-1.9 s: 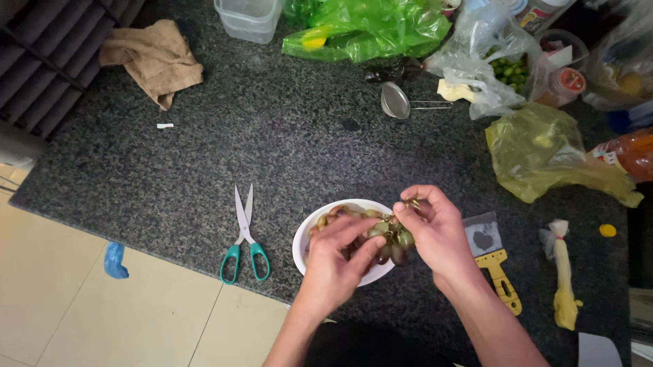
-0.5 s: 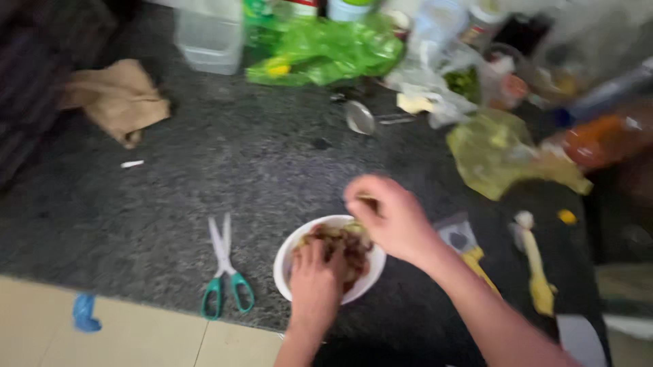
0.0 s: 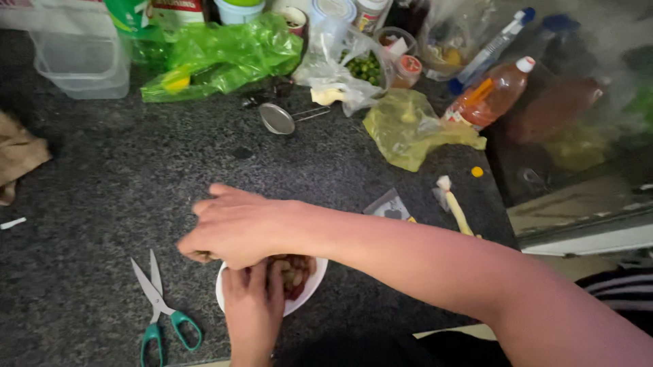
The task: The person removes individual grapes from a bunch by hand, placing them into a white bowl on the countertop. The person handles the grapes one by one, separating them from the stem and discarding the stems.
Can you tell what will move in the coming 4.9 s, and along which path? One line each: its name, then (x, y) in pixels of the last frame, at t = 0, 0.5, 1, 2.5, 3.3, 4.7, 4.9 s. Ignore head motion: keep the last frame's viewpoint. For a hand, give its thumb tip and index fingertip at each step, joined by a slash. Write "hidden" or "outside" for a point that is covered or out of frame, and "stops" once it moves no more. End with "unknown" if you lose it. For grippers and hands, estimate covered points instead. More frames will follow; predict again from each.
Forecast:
bunch of grapes: (207, 256) (222, 237) (283, 234) (294, 240) (305, 218) (296, 231) (289, 234)
left hand: (278, 270)/(269, 252) (254, 271)/(246, 262) (285, 257)/(266, 242) (295, 256)/(287, 248) (289, 263)/(284, 261) (271, 260)/(256, 234) (290, 261)/(272, 238)
right hand: (231, 247)/(218, 257) (206, 228)/(195, 230) (289, 205)/(292, 197) (289, 212)/(296, 205) (303, 194)/(310, 185) (307, 201)/(312, 192) (299, 203)/(303, 195)

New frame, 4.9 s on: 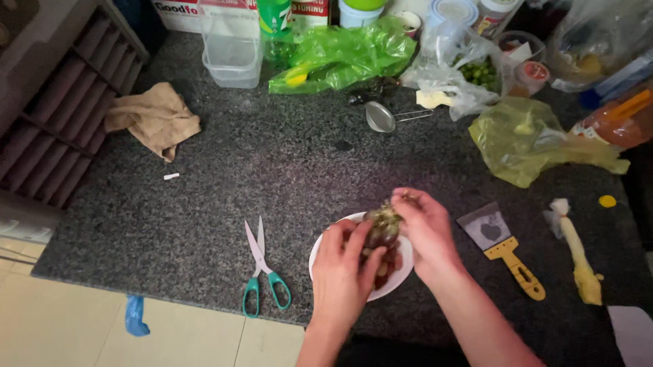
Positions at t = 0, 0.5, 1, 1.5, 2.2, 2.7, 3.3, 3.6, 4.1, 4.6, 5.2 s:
bunch of grapes: (383, 226) (375, 220) (388, 229) (390, 227) (387, 229) (399, 220) (405, 217) (406, 225) (400, 221) (396, 216) (402, 209)
left hand: (384, 250)/(370, 225) (380, 246)/(374, 222) (385, 238)/(385, 222) (395, 240)/(391, 227) (391, 242)/(389, 231) (387, 250)/(385, 240) (380, 252)/(379, 243) (385, 247)/(377, 239) (404, 233)/(394, 219) (398, 232)/(394, 219) (388, 236)/(384, 224)
right hand: (394, 200)/(399, 193) (383, 202)/(390, 198) (394, 212)/(387, 202) (400, 203)/(396, 207) (398, 205)/(396, 209) (414, 197)/(412, 199) (426, 195)/(424, 202) (426, 201)/(424, 209) (417, 199)/(412, 204) (413, 194)/(410, 200) (422, 189)/(420, 190)

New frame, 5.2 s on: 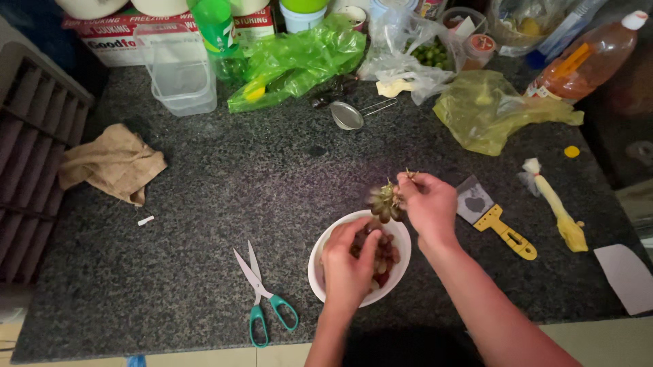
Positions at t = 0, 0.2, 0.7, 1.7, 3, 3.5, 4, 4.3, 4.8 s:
bunch of grapes: (386, 202) (389, 206) (401, 211) (394, 222) (388, 195) (358, 193) (333, 188) (350, 189) (380, 206)
left hand: (378, 233)/(372, 222) (370, 239)/(369, 221) (374, 234)/(369, 223) (425, 238)/(382, 190) (372, 232)/(355, 217) (385, 228)/(373, 211) (364, 220)/(344, 204) (364, 224)/(349, 202) (389, 232)/(369, 202)
right hand: (401, 178)/(398, 179) (404, 181)/(400, 178) (417, 183)/(413, 179) (405, 181)/(400, 176) (388, 195)/(404, 187) (363, 187)/(366, 178) (338, 187)/(343, 175) (349, 187)/(357, 178) (367, 190)/(387, 195)

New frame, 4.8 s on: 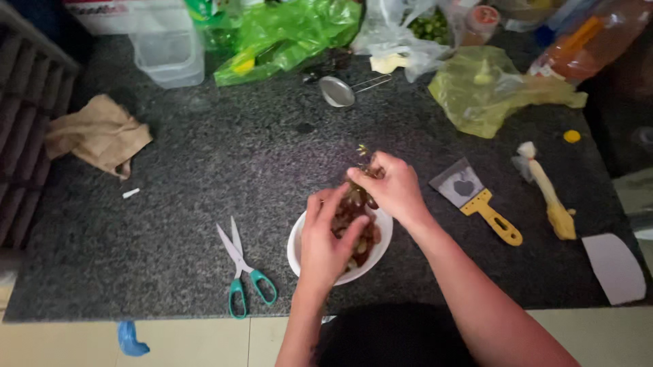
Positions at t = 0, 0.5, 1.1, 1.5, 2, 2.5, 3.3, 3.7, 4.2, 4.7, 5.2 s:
bunch of grapes: (360, 190) (349, 192) (347, 184) (353, 187) (361, 182) (367, 177) (361, 179) (358, 183) (362, 171) (360, 176) (371, 173)
left hand: (365, 216)/(347, 185) (345, 207)/(338, 189) (343, 200)/(336, 186) (349, 205)/(344, 192) (353, 204)/(350, 189) (330, 212)/(325, 197) (341, 195)/(336, 181) (361, 203)/(347, 185) (358, 189)/(348, 175) (359, 194)/(351, 180) (369, 194)/(363, 181)
right hand: (349, 173)/(370, 178) (342, 176)/(356, 180) (338, 167)/(354, 170) (344, 171)/(362, 175) (353, 166)/(369, 171) (364, 164)/(376, 164) (355, 166)/(365, 166) (349, 168)/(362, 166) (353, 158)/(364, 156) (352, 163)/(365, 160) (365, 160)/(377, 157)

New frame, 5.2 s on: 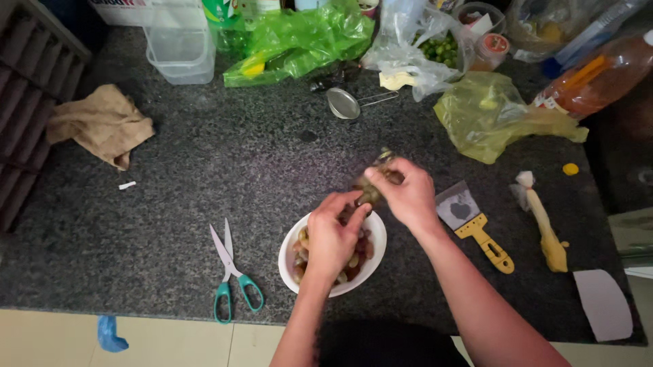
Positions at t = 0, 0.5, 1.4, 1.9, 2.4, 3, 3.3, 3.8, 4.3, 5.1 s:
bunch of grapes: (372, 186) (391, 172) (384, 180) (373, 188) (367, 194) (390, 187) (389, 188) (391, 188) (391, 191) (369, 199)
left hand: (368, 206)/(363, 193) (320, 213)/(311, 195) (312, 203)/(319, 188) (344, 209)/(346, 189) (354, 210)/(346, 183) (349, 212)/(345, 196) (340, 210)/(341, 193) (338, 207)/(344, 191) (362, 230)/(362, 219) (363, 203)/(355, 194)
right hand: (367, 173)/(379, 170) (392, 159)/(403, 160) (394, 155)/(386, 152) (382, 160)/(370, 159) (377, 169)/(366, 168) (397, 159)/(387, 156) (394, 162)/(384, 160) (397, 162)/(388, 159) (397, 164)/(387, 161) (363, 180)/(361, 174)

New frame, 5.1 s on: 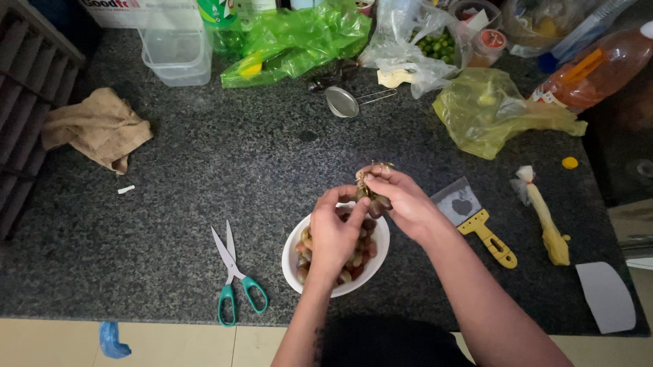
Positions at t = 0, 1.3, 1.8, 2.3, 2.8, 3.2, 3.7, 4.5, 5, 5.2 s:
bunch of grapes: (371, 197) (393, 181) (395, 188) (397, 189) (377, 196) (377, 194) (389, 182) (395, 184) (376, 198) (377, 198)
left hand: (366, 201)/(358, 192) (355, 203)/(355, 191) (360, 207)/(361, 199) (376, 234)/(375, 224) (381, 210)/(370, 199) (371, 205)/(367, 192) (363, 209)/(365, 194) (364, 248)/(370, 242) (379, 212)/(370, 195) (374, 211)/(370, 196)
right hand: (365, 178)/(362, 172) (389, 159)/(387, 156) (394, 160)/(392, 156) (393, 163)/(391, 158) (368, 169)/(367, 163) (371, 165)/(371, 161) (393, 155)/(391, 150) (401, 156)/(398, 155) (368, 170)/(365, 164) (369, 169)/(368, 164)

